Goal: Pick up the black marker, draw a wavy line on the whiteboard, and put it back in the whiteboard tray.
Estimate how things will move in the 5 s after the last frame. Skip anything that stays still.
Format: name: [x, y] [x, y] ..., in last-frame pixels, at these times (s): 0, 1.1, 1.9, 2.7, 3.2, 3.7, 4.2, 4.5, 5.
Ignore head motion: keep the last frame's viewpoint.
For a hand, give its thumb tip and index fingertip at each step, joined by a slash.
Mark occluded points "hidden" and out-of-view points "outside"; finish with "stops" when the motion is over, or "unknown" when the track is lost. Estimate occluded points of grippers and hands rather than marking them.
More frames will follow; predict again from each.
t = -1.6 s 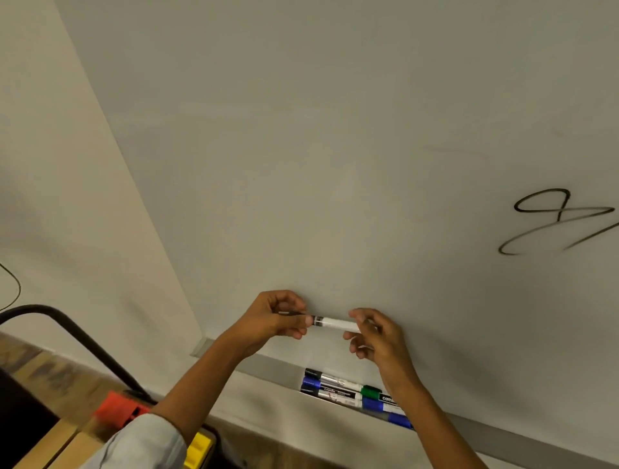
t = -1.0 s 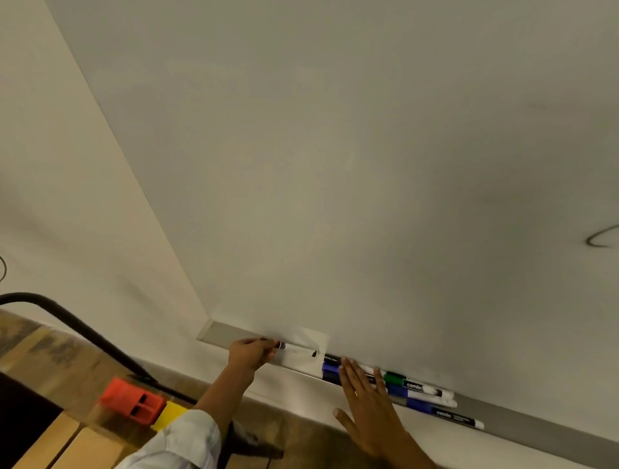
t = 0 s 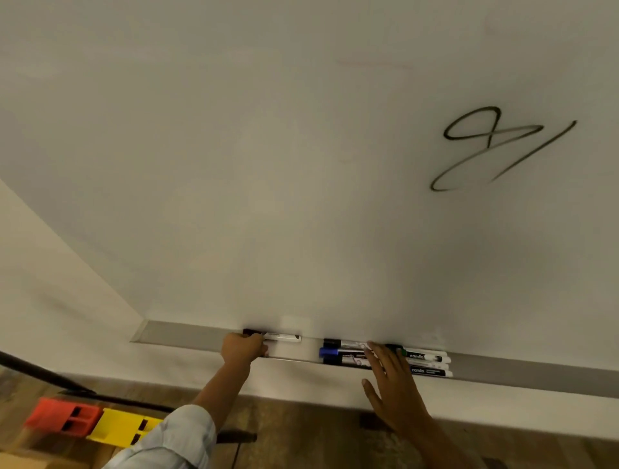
black-capped white marker: [350, 362] [441, 297] outside [572, 272] [452, 302] [335, 301] [279, 305] [262, 334] [267, 340]
left hand: [262, 344]/[262, 348] [391, 255]/[396, 273] [310, 103]/[344, 116] [371, 151]/[407, 165] [357, 218]/[375, 218] [297, 249]/[310, 254] [248, 289]/[256, 291] [242, 325]/[236, 330] [244, 340]/[244, 342]
right hand: [364, 377]/[366, 356] [419, 276]/[422, 289] outside [567, 233]/[545, 236] [405, 275]/[418, 279] [305, 288]/[314, 288] [271, 302]/[279, 302] [286, 339]/[289, 338] [289, 351]/[292, 347]

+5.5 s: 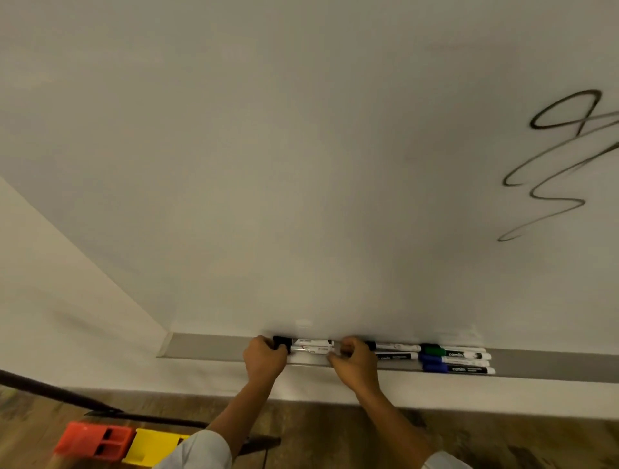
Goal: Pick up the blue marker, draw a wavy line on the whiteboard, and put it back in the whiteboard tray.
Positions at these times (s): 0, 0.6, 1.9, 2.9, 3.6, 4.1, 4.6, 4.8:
blue-capped white marker: [392, 356] [383, 361] outside outside outside outside [449, 324] [383, 318]
left hand: [283, 348]/[280, 350] [366, 357]/[358, 351] outside outside [567, 113]/outside [440, 202]/[479, 200] [369, 258]/[389, 256] [324, 291]/[339, 288]
right hand: [330, 355]/[338, 348] [395, 358]/[387, 350] outside outside outside [538, 264]/[523, 278] [406, 305]/[400, 295] [346, 304]/[357, 310]

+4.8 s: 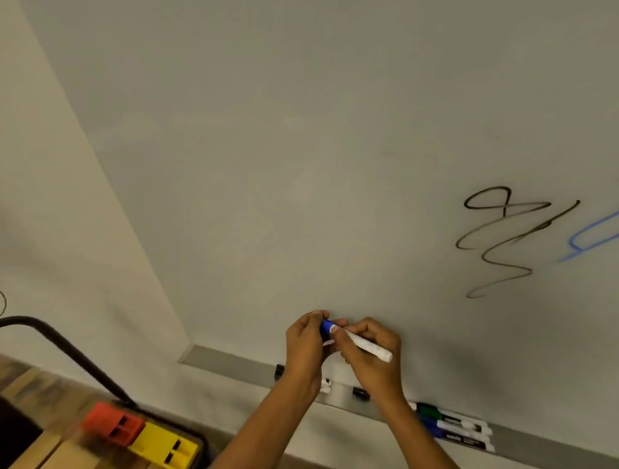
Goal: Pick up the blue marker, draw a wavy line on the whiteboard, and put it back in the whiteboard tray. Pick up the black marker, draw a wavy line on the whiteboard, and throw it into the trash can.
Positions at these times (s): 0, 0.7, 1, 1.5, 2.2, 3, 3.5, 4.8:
blue-capped white marker: [356, 341] [305, 389] [303, 393] [309, 395] [299, 390] stops
black-capped white marker: [366, 395] [366, 395] [366, 395] [366, 395] [375, 389] [523, 308] outside [542, 293]
left hand: [319, 318]/[332, 318] [280, 374]/[280, 380] [275, 382]/[276, 382] [293, 377]/[285, 377] [362, 367]/[355, 365] [518, 261]/[567, 288] [429, 140]/[454, 180] [525, 227]/[544, 257]
right hand: [334, 330]/[341, 336] [311, 393]/[315, 395] [310, 396]/[317, 394] [355, 398]/[360, 393] [369, 428]/[369, 400] [525, 308]/[489, 297] outside [531, 279]/[532, 276]

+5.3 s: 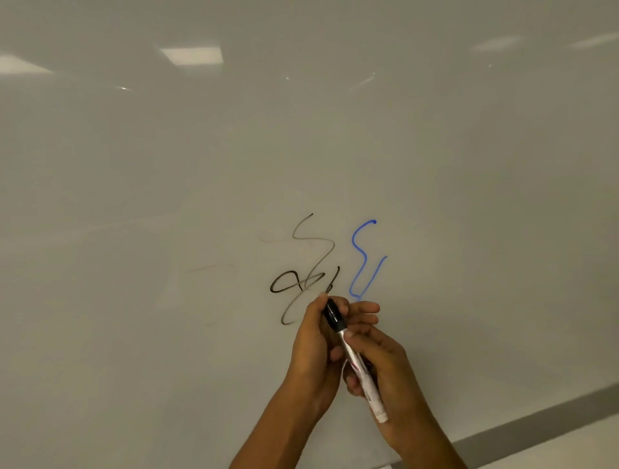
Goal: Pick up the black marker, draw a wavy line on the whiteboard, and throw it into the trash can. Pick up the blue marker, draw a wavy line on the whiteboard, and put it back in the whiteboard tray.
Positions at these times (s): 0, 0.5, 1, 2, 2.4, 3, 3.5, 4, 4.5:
black-capped white marker: [356, 361] [461, 418] outside hidden hidden hidden hidden hidden hidden
blue-capped marker with black label: outside outside outside outside outside [339, 309] [294, 338] [282, 270] [325, 297]
left hand: [327, 293]/[352, 317] [435, 353]/[455, 374] outside outside outside [283, 281]/[309, 274] [169, 268]/[211, 274] [76, 266]/[126, 248] [148, 260]/[173, 245]
right hand: [340, 325]/[337, 349] [479, 374]/[441, 391] outside outside outside [309, 279]/[292, 292] [238, 297]/[236, 322] [246, 245]/[260, 257] [289, 263]/[301, 272]

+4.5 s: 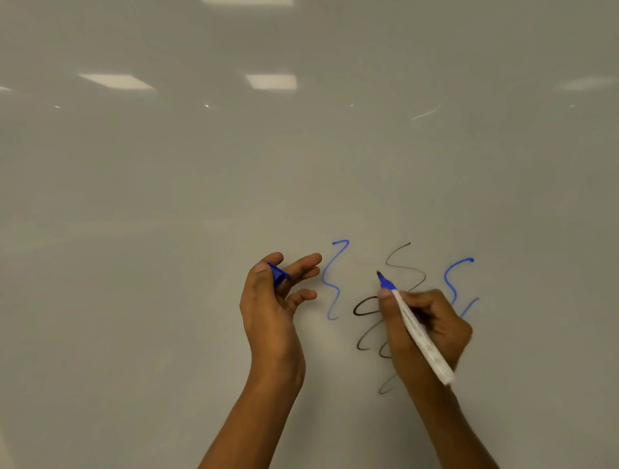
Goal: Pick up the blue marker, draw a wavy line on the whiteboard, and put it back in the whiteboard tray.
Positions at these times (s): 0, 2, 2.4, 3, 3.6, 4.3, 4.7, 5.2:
blue-capped marker with black label: [417, 331] [591, 435] [614, 446] [498, 468] outside outside outside outside
left hand: [262, 266]/[285, 255] [501, 336]/[531, 339] [513, 361]/[534, 363] [436, 437]/[438, 435] outside outside outside outside

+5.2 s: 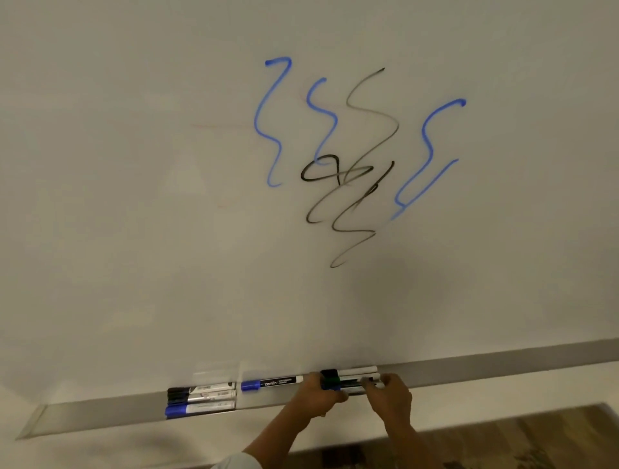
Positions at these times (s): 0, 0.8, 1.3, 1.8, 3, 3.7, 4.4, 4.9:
blue-capped marker with black label: [354, 389] [314, 239] [349, 229] [279, 310] [290, 336] [281, 332] [279, 391] [285, 390]
left hand: [348, 395]/[337, 385] [247, 167]/[279, 177] [25, 62]/[94, 86] [58, 125]/[113, 134] [236, 253]/[256, 261] [242, 315]/[254, 318] [265, 391]/[264, 397] [273, 377]/[278, 374]
right hand: [361, 380]/[376, 381] [312, 222]/[294, 190] [350, 212]/[314, 205] [275, 290]/[267, 280] [272, 317]/[279, 311] [277, 326]/[272, 334] [302, 384]/[302, 394] [345, 382]/[348, 389]

